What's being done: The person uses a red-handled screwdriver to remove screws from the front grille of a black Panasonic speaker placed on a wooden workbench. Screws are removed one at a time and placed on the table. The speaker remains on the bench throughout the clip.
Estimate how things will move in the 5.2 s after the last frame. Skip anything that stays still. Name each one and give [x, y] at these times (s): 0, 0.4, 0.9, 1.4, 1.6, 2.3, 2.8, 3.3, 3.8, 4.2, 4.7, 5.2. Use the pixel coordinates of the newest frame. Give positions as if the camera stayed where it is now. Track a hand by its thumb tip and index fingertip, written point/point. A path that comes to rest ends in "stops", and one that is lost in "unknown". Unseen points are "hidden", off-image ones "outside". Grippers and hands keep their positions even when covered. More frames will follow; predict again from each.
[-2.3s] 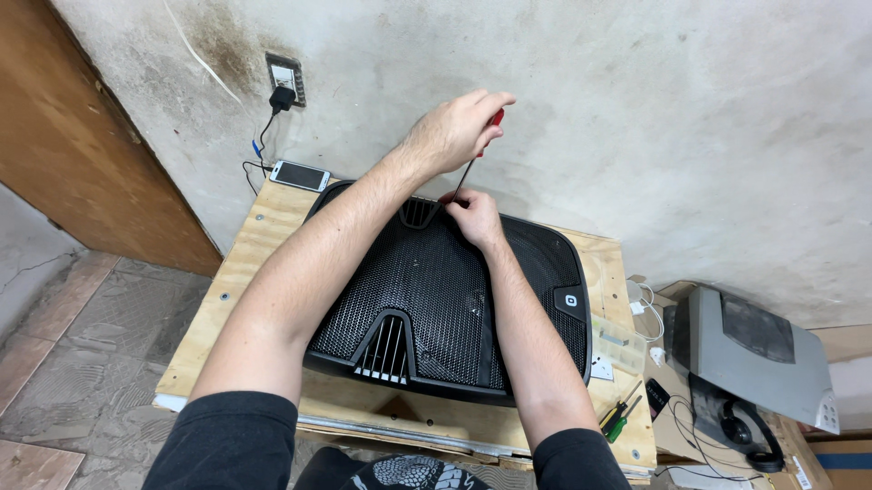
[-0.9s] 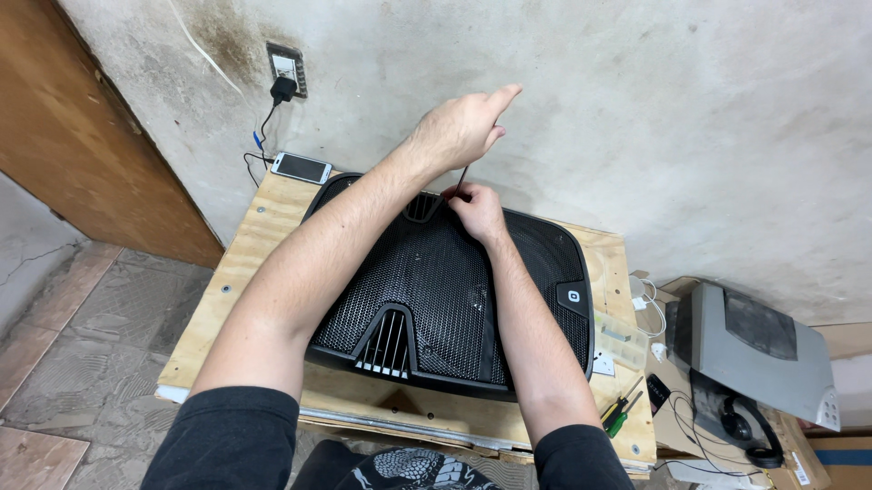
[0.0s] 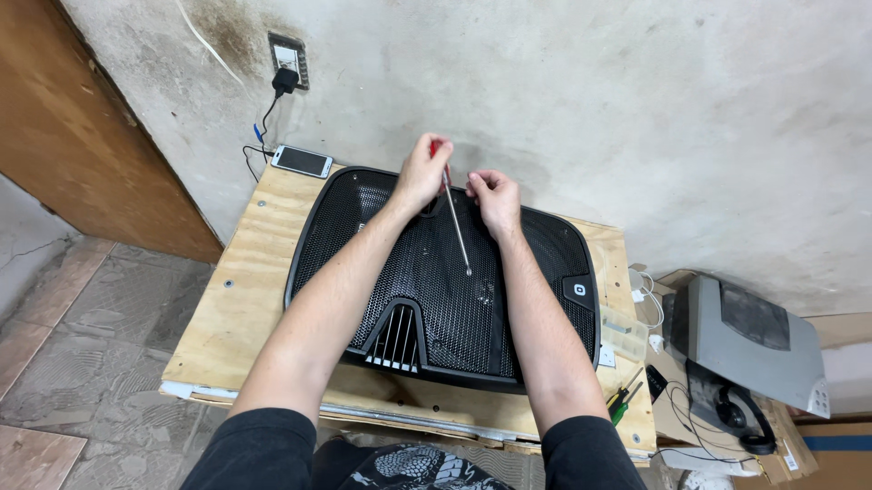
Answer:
red-handled screwdriver: [450, 199] [451, 234] [451, 233] [436, 228] [424, 229] [409, 230] [408, 229] [441, 234] [416, 212] [376, 154] stops
small dark screw: hidden hidden hidden [621, 389] [611, 395] [599, 393] [597, 390] hidden hidden hidden hidden hidden
left hand: [450, 143]/[449, 144] [462, 179]/[459, 177] [466, 188]/[464, 186] [456, 184]/[456, 183] [445, 183]/[446, 182] [435, 181]/[435, 180] [432, 180]/[432, 181] [459, 189]/[457, 187] [435, 150]/[432, 131] [412, 126]/[408, 82] [400, 122]/[398, 87] [398, 118]/[399, 87]
right hand: [470, 175]/[468, 175] [482, 177]/[480, 172] [567, 296]/[566, 291] [624, 391]/[624, 390] [616, 401]/[608, 398] [605, 401]/[600, 401] [607, 400]/[606, 401] [619, 370]/[616, 369] [442, 276]/[441, 249] [372, 200]/[375, 194] [368, 192]/[368, 190] [364, 194]/[366, 191]

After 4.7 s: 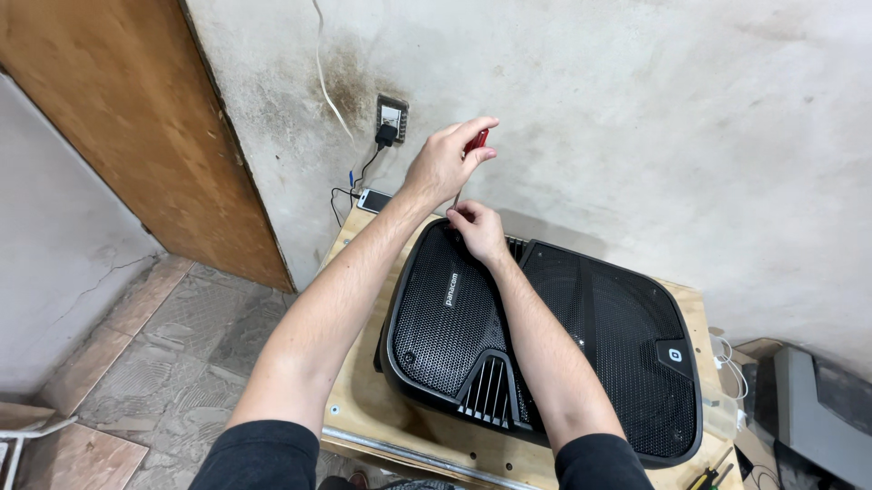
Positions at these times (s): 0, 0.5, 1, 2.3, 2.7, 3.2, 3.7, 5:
left hand: [495, 150]/[497, 120] [492, 147]/[496, 121] [493, 153]/[496, 138] [490, 147]/[497, 129] [490, 147]/[501, 125] [489, 149]/[499, 125] [487, 144]/[494, 121] [493, 146]/[465, 131]

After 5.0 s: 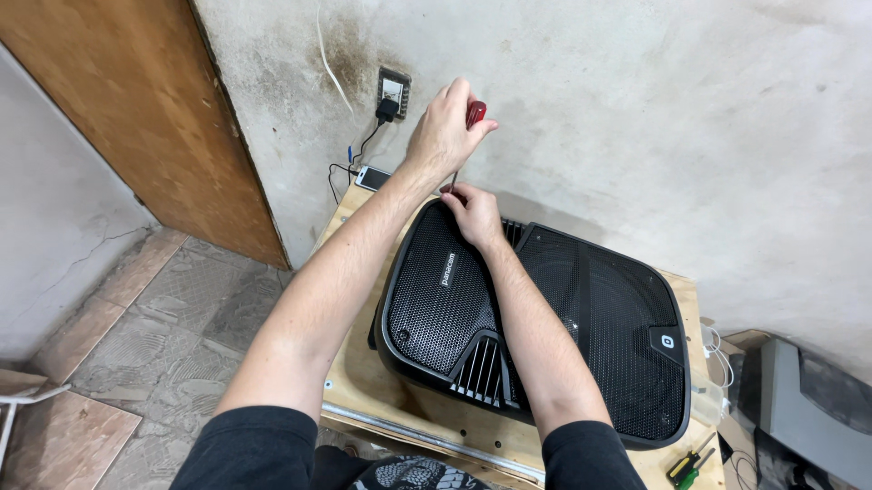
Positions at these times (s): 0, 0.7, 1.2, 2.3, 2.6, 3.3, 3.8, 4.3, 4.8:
left hand: [497, 125]/[469, 108] [489, 129]/[503, 108] [491, 130]/[502, 111] [505, 132]/[482, 119] [494, 134]/[519, 107] [502, 135]/[478, 119] [512, 138]/[484, 114] stops

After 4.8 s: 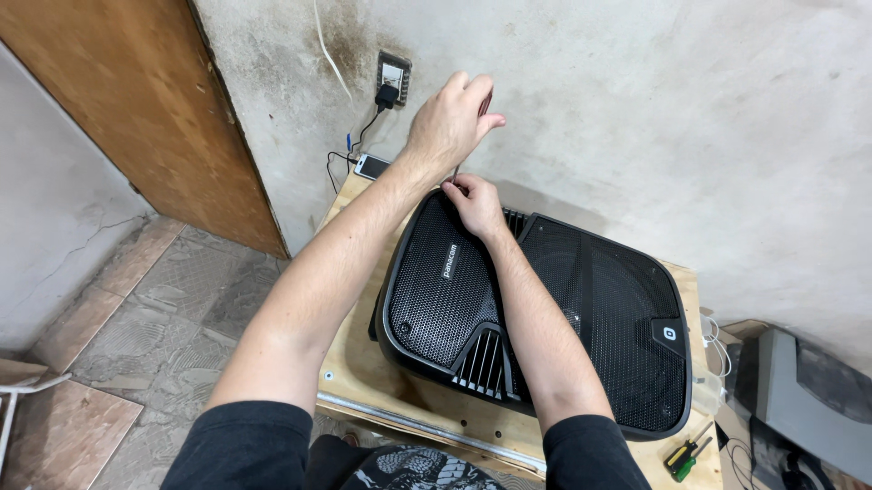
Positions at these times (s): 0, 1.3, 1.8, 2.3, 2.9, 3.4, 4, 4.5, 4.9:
red-handled screwdriver: [466, 143] [463, 143] [463, 142] [464, 149] [473, 150] [468, 149] [463, 134] [499, 165] [579, 259]
small dark screw: hidden hidden hidden hidden hidden hidden hidden [510, 185] [595, 292]
left hand: [507, 125]/[478, 103] [496, 115]/[491, 93] [494, 115]/[484, 96] [505, 127]/[491, 94] [492, 120]/[507, 79] [501, 125]/[501, 90] [490, 104]/[464, 84] [475, 169]/[454, 161] [550, 243]/[548, 236]
right hand: [444, 183]/[445, 191] [442, 188]/[440, 184] [444, 188]/[441, 185] [440, 193]/[450, 196] [444, 194]/[452, 194] [451, 196]/[451, 195] [457, 185]/[455, 182] [514, 182]/[515, 176] [622, 318]/[611, 304]

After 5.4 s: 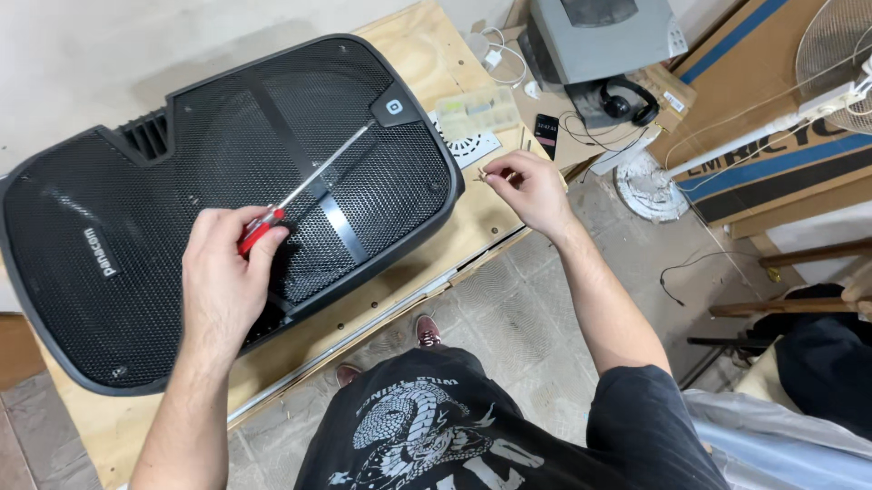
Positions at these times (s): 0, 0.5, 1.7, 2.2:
red-handled screwdriver: [300, 189] [285, 209] [287, 210] [300, 200]
left hand: [285, 228]/[266, 207] [269, 241]/[251, 228] [270, 244]/[251, 230] [284, 236]/[267, 220]
right hand: [487, 176]/[485, 167] [493, 170]/[488, 173] [487, 164]/[481, 167] [480, 151]/[477, 146]

